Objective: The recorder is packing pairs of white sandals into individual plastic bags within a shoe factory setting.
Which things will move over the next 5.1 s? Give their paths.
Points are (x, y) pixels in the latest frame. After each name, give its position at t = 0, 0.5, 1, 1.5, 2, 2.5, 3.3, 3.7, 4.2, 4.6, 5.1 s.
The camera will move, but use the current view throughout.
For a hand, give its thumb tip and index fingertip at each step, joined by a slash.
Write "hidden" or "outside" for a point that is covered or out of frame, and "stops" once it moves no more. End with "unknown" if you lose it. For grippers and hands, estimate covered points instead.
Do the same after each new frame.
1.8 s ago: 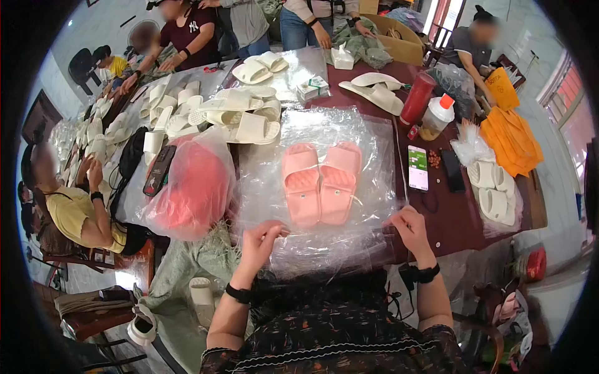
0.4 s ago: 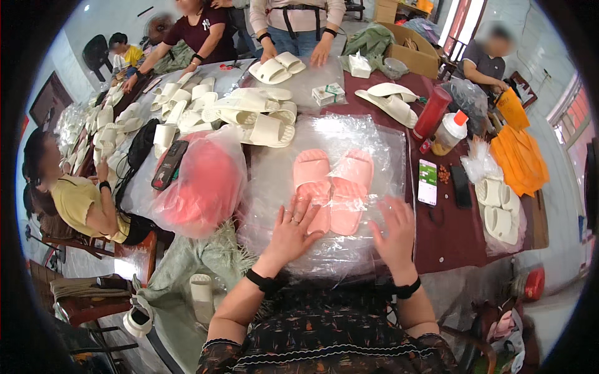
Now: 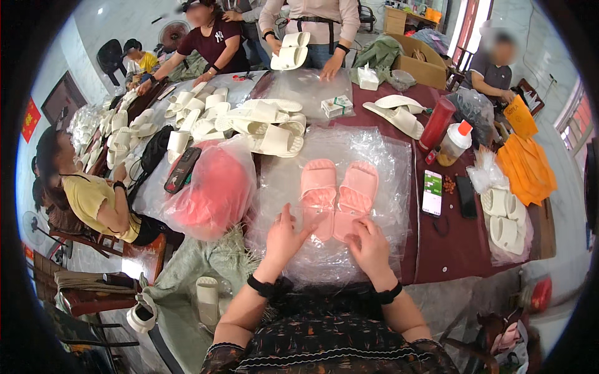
pair of pink sandals in a clear plastic bag: (337, 200) (342, 198) (320, 220) (168, 250) (203, 307) (206, 284) (201, 287) stops
clear plastic bag: hidden hidden hidden (326, 208) (326, 208) (326, 208) (326, 199) (337, 195) (341, 190) (336, 202) (336, 203)
left hand: (313, 227)/(284, 203) (323, 216)/(322, 212) (288, 247)/(303, 235) (178, 295)/(172, 280) (192, 320)/(188, 316) (221, 301)/(200, 289) (323, 275)/(324, 245) (326, 272)/(329, 240) (348, 244)/(338, 207) (352, 245)/(352, 208) (319, 260)/(334, 242)
right hand: (349, 239)/(355, 225) (352, 238)/(364, 223) (342, 248)/(358, 219) (342, 249)/(346, 225) (353, 249)/(354, 233) (351, 248)/(353, 231) (348, 149)/(356, 148) (412, 146)/(410, 150) (367, 218)/(365, 215) (306, 270)/(304, 255) (349, 244)/(350, 229)

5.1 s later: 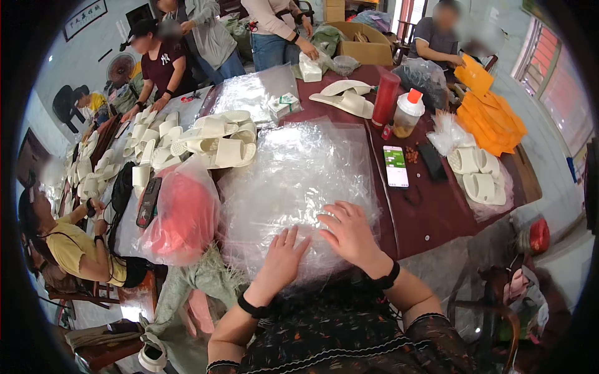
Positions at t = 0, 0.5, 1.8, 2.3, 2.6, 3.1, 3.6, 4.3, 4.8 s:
pair of white sandals: (223, 151) (223, 151) (207, 117) (288, 191) (301, 195) (311, 191) (314, 177) (346, 193) (342, 235)
clear plastic bag: (299, 199) (293, 206) (290, 208) (290, 208) (290, 208) (290, 208) (290, 208) (290, 208) (294, 204)
left hand: (298, 260)/(307, 238) (312, 257)/(301, 220) unknown
right hand: (321, 237)/(317, 221) (333, 242)/(332, 225) (244, 89)/(243, 76) (307, 147)/(285, 132) (316, 176)/(295, 166) (316, 193)/(322, 180) (318, 176)/(326, 176) (347, 184)/(356, 189) (349, 235)/(359, 234)

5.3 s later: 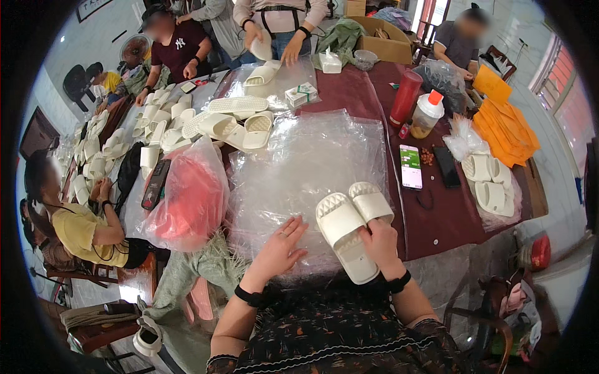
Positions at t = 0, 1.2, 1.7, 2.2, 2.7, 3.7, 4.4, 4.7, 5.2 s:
pair of white sandals: (356, 228) (324, 222) (302, 180) (300, 189) stops
left hand: (306, 250)/(306, 224) (329, 241)/(339, 227) (315, 250)/(325, 235) (269, 260)/(273, 241) (269, 258)/(278, 246) (258, 237)/(250, 223) (304, 243)/(299, 217) (303, 245)/(297, 218) unknown
right hand: (359, 228)/(368, 229) (332, 224)/(336, 216) (298, 184)/(312, 170) (395, 234)/(394, 226) (379, 228)/(374, 225) (366, 213)/(373, 222) (306, 247)/(304, 220) (300, 251)/(300, 221) (351, 225)/(360, 203)

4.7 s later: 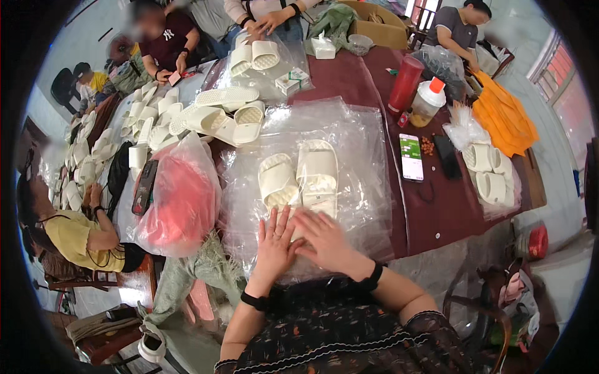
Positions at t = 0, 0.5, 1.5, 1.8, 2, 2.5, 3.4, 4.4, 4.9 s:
pair of white sandals: (299, 185) (299, 185) (292, 198) (294, 199) (296, 198) (269, 204) (253, 215) (195, 321) hidden
clear plastic bag: (303, 188) (302, 192) (298, 192) (299, 194) (301, 193) (281, 197) (272, 209) (204, 318) hidden
right hand: (298, 250)/(296, 218) (350, 220)/(358, 197) (312, 243)/(317, 214) (315, 243)/(319, 214) (318, 241)/(320, 215) (323, 228)/(341, 196) (319, 262)/(318, 214) (322, 257)/(321, 214) (316, 259)/(319, 217)

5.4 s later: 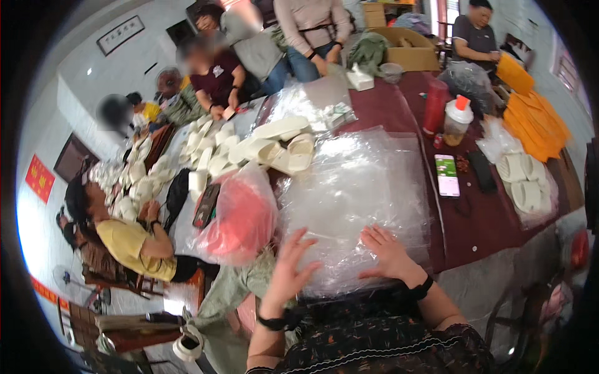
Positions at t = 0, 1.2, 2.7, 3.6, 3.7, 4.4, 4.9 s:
right hand: (359, 276)/(364, 234) (445, 195)/(445, 188) (450, 192)/(450, 182) (460, 193)/(460, 183) (460, 193)/(460, 183) (459, 192)/(460, 184) (449, 194)/(448, 186)

